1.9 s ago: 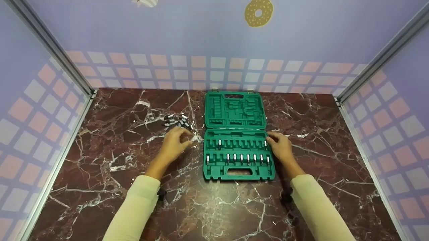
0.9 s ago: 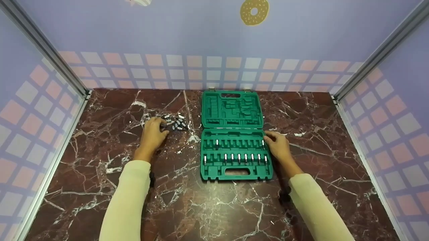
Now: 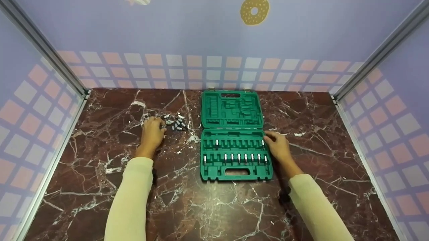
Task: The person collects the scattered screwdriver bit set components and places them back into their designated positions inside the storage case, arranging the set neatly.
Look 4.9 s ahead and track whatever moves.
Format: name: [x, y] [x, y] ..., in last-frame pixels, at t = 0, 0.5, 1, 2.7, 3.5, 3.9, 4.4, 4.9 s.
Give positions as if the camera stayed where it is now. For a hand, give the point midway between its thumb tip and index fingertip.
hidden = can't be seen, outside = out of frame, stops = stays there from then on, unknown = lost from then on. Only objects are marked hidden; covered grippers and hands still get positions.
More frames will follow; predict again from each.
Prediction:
silver and black bit socket: [163, 127] [164, 128] [171, 130] [214, 148] [220, 154] [219, 158] stops
left hand: [163, 124] [164, 126] [170, 128] [213, 148] [219, 153] [219, 151] stops

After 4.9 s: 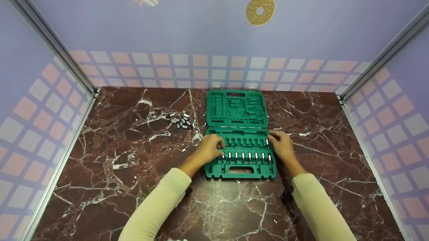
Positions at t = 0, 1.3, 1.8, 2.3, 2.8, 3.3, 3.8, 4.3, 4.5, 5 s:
silver and black bit socket: hidden hidden [174, 121] [174, 121] [173, 122] [174, 123] [175, 123] [183, 128] [188, 130] [202, 137]
left hand: [222, 148] [179, 126] [173, 121] [174, 118] [173, 119] [173, 121] [173, 120] [183, 126] [188, 128] [201, 136]

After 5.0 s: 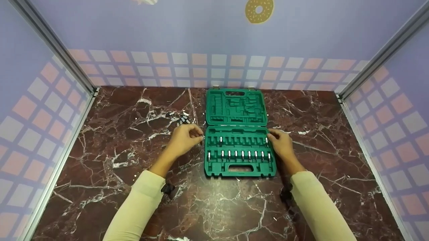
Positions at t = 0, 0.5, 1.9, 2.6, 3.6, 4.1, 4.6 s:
silver and black bit socket: [201, 136] [211, 148] [216, 154] stops
left hand: [200, 134] [210, 146] [216, 147] [216, 147] [185, 121] [174, 112] [172, 111]

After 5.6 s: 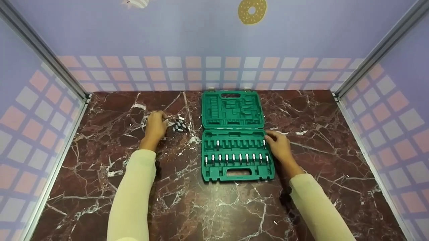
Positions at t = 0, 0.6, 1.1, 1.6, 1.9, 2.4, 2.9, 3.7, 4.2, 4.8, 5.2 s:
silver and black bit socket: [165, 119] [175, 122] [187, 127] [204, 128] [218, 131] [238, 135] [251, 138] [258, 140] stops
left hand: [165, 117] [173, 119] [187, 124] [204, 126] [218, 128] [237, 133] [250, 135] [257, 137] stops

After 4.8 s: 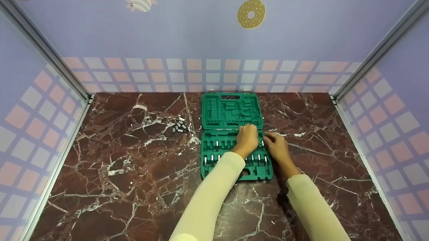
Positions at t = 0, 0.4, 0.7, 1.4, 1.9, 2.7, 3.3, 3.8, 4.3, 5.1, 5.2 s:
silver and black bit socket: hidden hidden hidden hidden hidden hidden [173, 129] [173, 129] [173, 131] [182, 132] [185, 132]
left hand: [253, 134] [254, 136] [252, 135] [232, 131] [206, 130] [177, 128] [175, 127] [172, 128] [172, 130] [182, 129] [185, 129]

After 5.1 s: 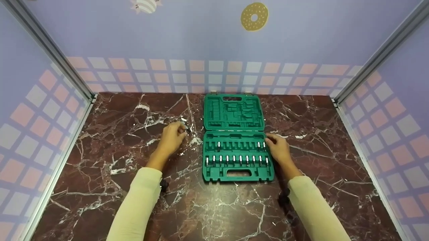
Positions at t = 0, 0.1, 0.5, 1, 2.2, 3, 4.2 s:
silver and black bit socket: [184, 132] [188, 133] [200, 134] [216, 135] [248, 141] [253, 144] [253, 145]
left hand: [184, 130] [188, 130] [199, 131] [216, 133] [247, 139] [253, 140] [250, 136]

